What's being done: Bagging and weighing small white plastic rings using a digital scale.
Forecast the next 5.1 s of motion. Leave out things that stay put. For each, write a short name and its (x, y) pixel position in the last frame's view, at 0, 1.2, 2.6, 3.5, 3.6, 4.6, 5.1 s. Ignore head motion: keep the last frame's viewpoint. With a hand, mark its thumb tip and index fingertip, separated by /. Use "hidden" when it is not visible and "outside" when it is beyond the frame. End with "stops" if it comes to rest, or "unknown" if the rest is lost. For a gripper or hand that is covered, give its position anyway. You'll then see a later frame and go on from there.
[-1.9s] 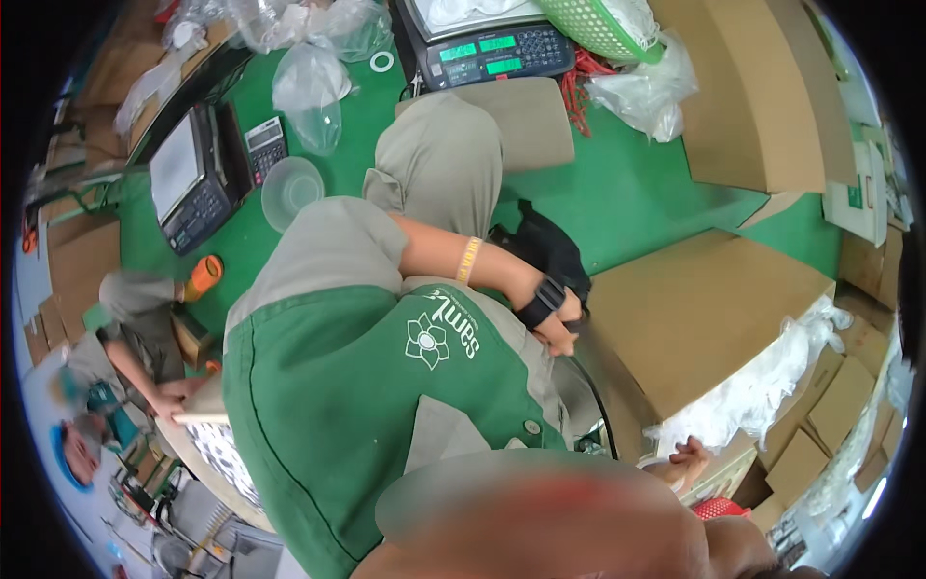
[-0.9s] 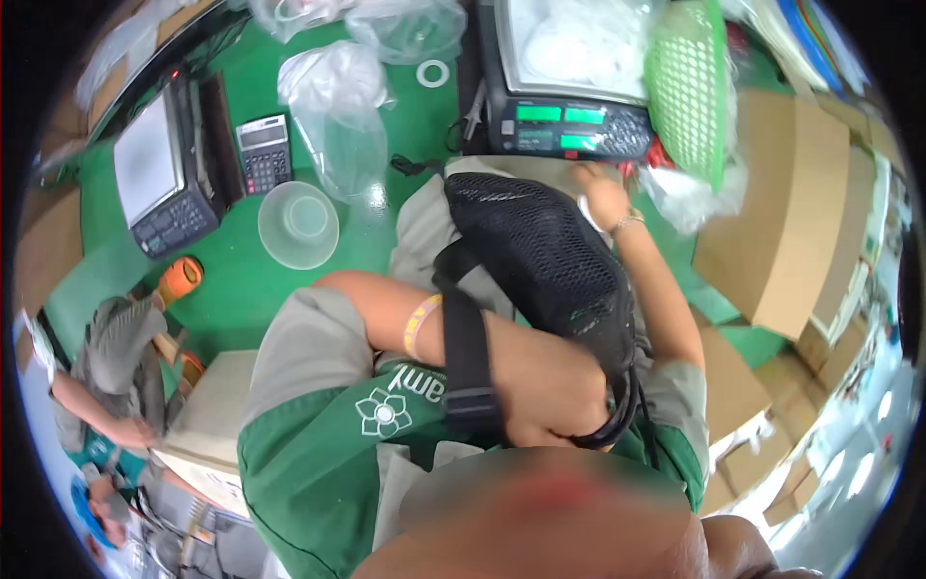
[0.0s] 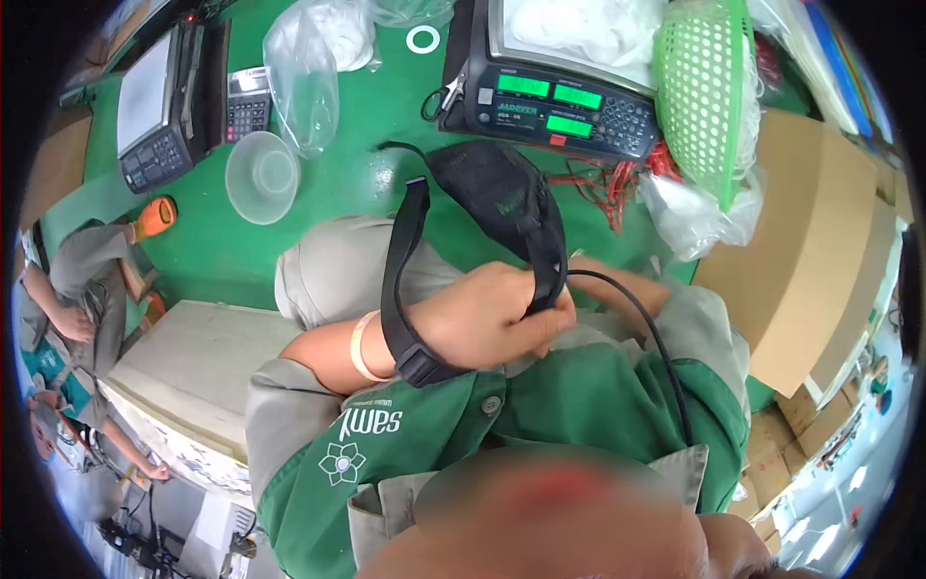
black waist pouch: (499, 200) (521, 223) (520, 201) (533, 191) (536, 190) (555, 195) (555, 195)
few white rings: hidden (596, 196) (562, 220) (584, 199) (588, 198) (722, 283) (758, 277)
open cardboard box: (796, 246) (796, 246) (796, 246) (796, 246) (796, 246) (796, 246) (784, 283)
left hand: (563, 333)/(563, 331) (600, 314)/(576, 314) (484, 300)/(486, 257) (423, 50)/(418, 42) (432, 41)/(426, 34) (699, 40)/(655, 22) (695, 82)/(670, 75)
right hand: (551, 252)/(545, 250) (557, 214)/(554, 198) (551, 210)/(546, 183) (557, 191)/(550, 156) (561, 191)/(556, 155) (739, 254)/(730, 243) (770, 261)/(769, 259)

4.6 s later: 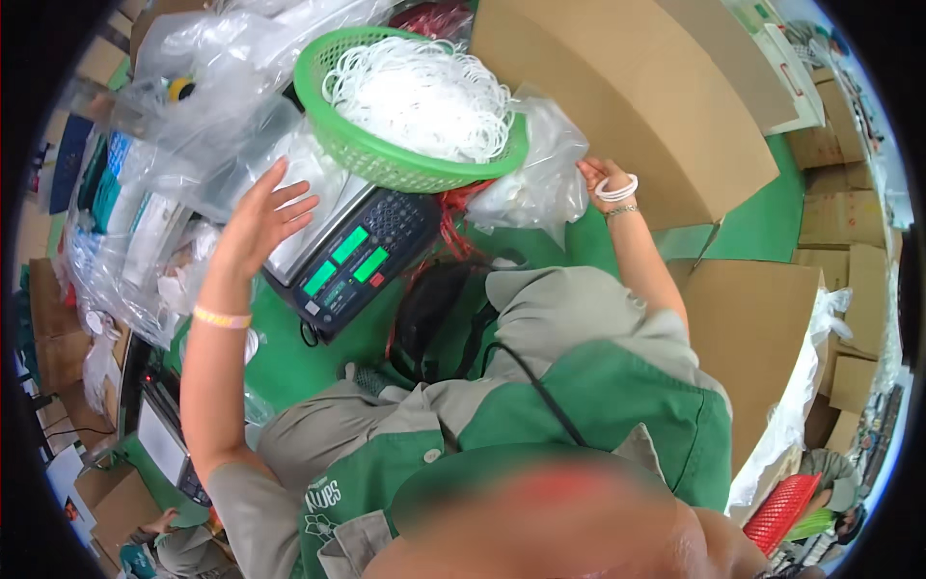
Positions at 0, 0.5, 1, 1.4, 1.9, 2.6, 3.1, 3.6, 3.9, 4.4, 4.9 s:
green basket of white rings: (412, 109) (414, 108) (460, 128) (592, 184) (592, 190) (568, 186) stops
clear plastic bag with white rings: (297, 174) (297, 174) (297, 174) (297, 174) (297, 174) (282, 193) (299, 187) (269, 173) (284, 155) (284, 170) (292, 176)
few white rings: (616, 188) (645, 136) (594, 197) (700, 267) (661, 152) (491, 200) (313, 79) outside (321, 42) (349, 40) (383, 25)
open cardboard box: (651, 101) (664, 110) (603, 92) stops
left hand: (280, 167)/(289, 169) (364, 144)/(363, 155) (360, 193)/(354, 172) (530, 238)/(518, 207) (550, 229)/(519, 198) (150, 168)/(155, 164) (203, 219)/(205, 169) (130, 221)/(94, 174) (192, 229)/(159, 187) (178, 237)/(158, 195) (166, 194)/(135, 167)
right hand: (596, 153)/(580, 157) (635, 114)/(632, 114) (578, 172)/(568, 162) (701, 233)/(687, 225) (647, 118)/(642, 115) (455, 193)/(451, 185) (271, 114)/(271, 110) outside (263, 29)/(269, 39) (275, 43)/(278, 35) (297, 27)/(295, 16)

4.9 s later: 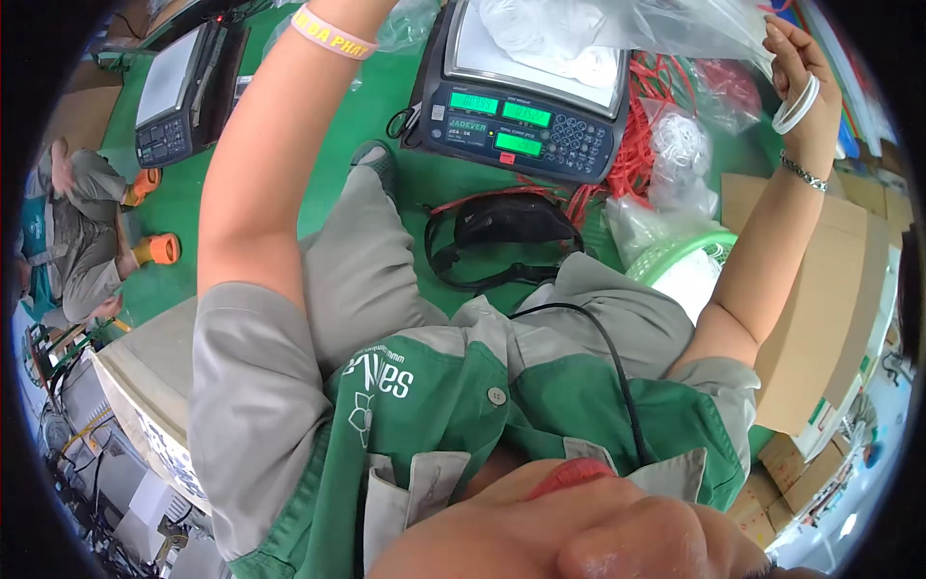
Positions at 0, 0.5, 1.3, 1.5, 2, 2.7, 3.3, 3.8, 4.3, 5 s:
clear plastic bag with white rings: (572, 29) (542, 33) (576, 39) (557, 28) (558, 19) (554, 18) (550, 31) (555, 43) (554, 25) (564, 29)
few white rings: (796, 106) (774, 211) hidden hidden hidden hidden hidden hidden hidden hidden
handful of white rings: hidden hidden hidden (702, 300) (809, 244) hidden hidden hidden hidden hidden
small handful of white rings: hidden hidden hidden hidden hidden hidden hidden (703, 306) (796, 108) hidden
right hand: (773, 27)/(770, 15) (776, 177)/(778, 176) (693, 290)/(704, 280) (702, 299)/(711, 290) (811, 251)/(822, 238) outside (674, 301)/(692, 296) (691, 305)/(697, 310) (802, 124)/(795, 125) (701, 279)/(728, 286)

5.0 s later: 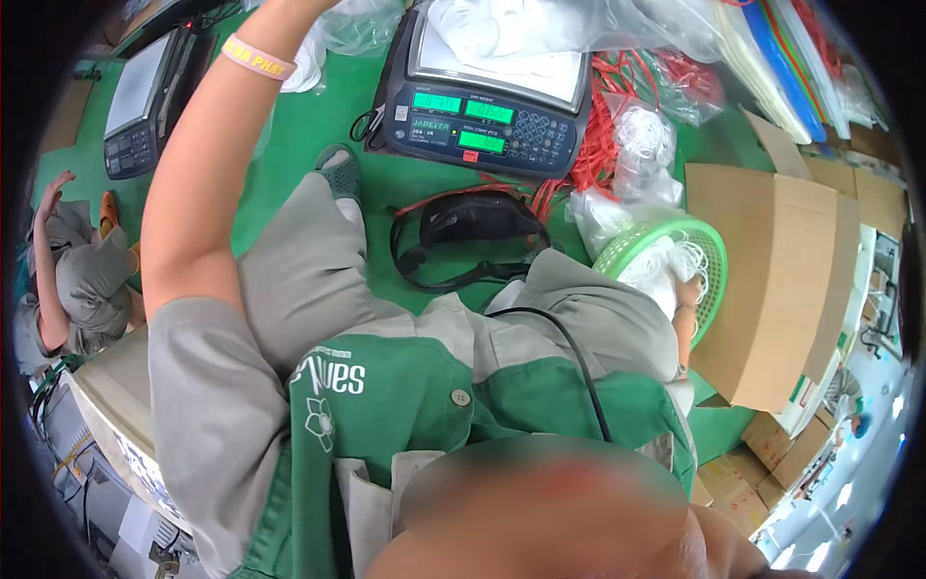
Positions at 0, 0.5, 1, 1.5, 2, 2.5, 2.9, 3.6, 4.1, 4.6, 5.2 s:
clear plastic bag with white rings: (514, 26) (505, 34) (505, 34) (505, 34) (505, 34) (505, 34) (505, 34) (522, 40) (521, 36) outside (267, 102)
left hand: outside outside (465, 366)/(524, 310) (402, 337)/(439, 292) (383, 343)/(415, 296) (389, 331)/(426, 282) (453, 57)/outside outside outside unknown
right hand: (665, 261)/(693, 265) (672, 287)/(682, 276) (691, 307)/(691, 304) (687, 297)/(694, 295) (685, 278)/(686, 281) (729, 61)/(735, 60) (737, 219)/(739, 207) (623, 269)/(617, 266) (594, 212)/(597, 205) (600, 203)/(600, 200) (579, 208)/(588, 201)

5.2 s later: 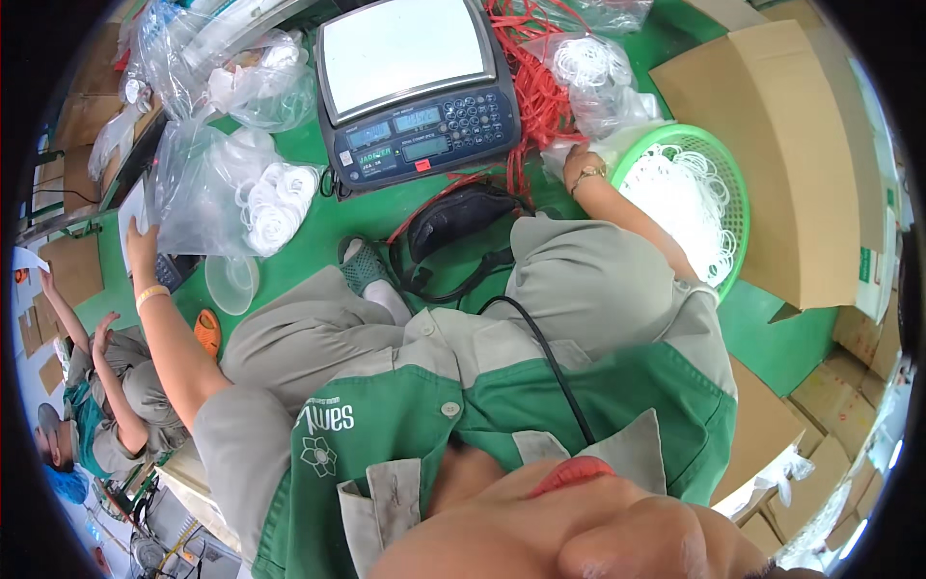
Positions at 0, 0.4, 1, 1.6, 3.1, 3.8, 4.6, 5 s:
clear plastic zip bag: (593, 156) (609, 136) (700, 164) (654, 144) (541, 107) (593, 126) (644, 134) (623, 142)
large handful of white rings: hidden hidden hidden hidden hidden (691, 241) (736, 261) (757, 188)
left hand: (151, 227)/(134, 219) (158, 156)/(142, 135) (611, 106)/(647, 50) (580, 99)/(619, 62) (513, 37)/(504, 23) (531, 56)/(552, 46) (608, 72)/(640, 41) (645, 111)/(687, 56)
right hand: (566, 165)/(574, 155) (600, 144)/(594, 142) (819, 152)/(786, 115) (764, 89)/(751, 58) (671, 266)/(706, 278) (679, 259)/(694, 248) (729, 270)/(744, 270) (724, 200)/(744, 191)

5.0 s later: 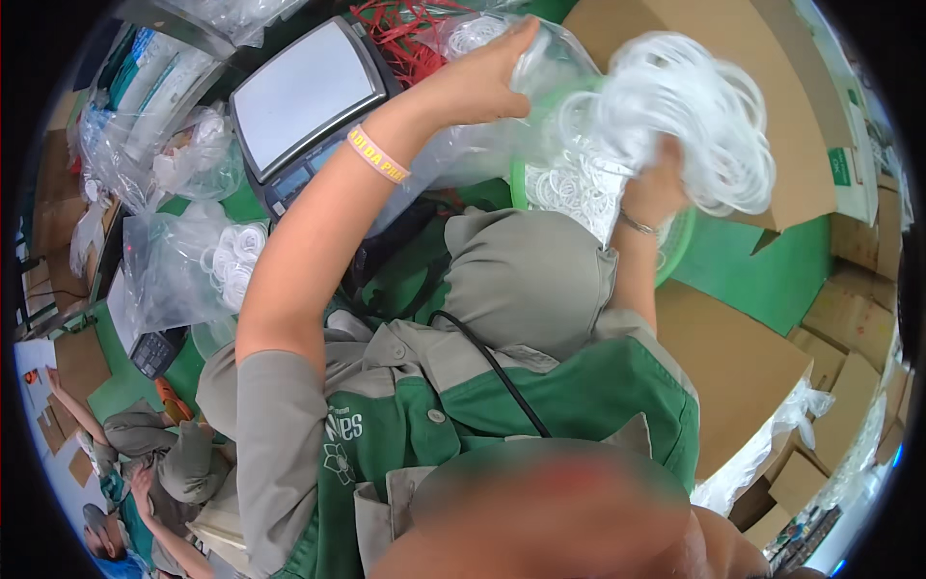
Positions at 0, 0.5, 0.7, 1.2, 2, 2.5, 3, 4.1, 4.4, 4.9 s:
clear plastic zip bag: (499, 116) (543, 149) (484, 134) (464, 141) (470, 133) (466, 138) (491, 124) (455, 150) (474, 163) (451, 150)
large handful of white rings: (683, 119) (547, 119) (475, 129) (469, 143) (474, 136) (461, 143) hidden hidden hidden hidden
handful of white rings: hidden hidden hidden hidden hidden (600, 129) (676, 152) (469, 162) (472, 152) (479, 135)
left hand: (519, 77)/(534, 4) (499, 153)/(549, 94) (429, 118)/(472, 84) (381, 115)/(407, 79) (415, 115)/(418, 65) (400, 124)/(417, 86) (468, 103)/(502, 47) (401, 161)/(436, 92) (421, 173)/(456, 108) (402, 147)/(422, 84)
right hand: (649, 143)/(670, 127) (470, 144)/(460, 126) (509, 136)/(501, 115) (620, 161)/(644, 124) (584, 170)/(612, 134) (598, 153)/(614, 134) (669, 173)/(671, 159) (503, 159)/(495, 136) (454, 149)/(451, 133) (493, 135)/(490, 121)

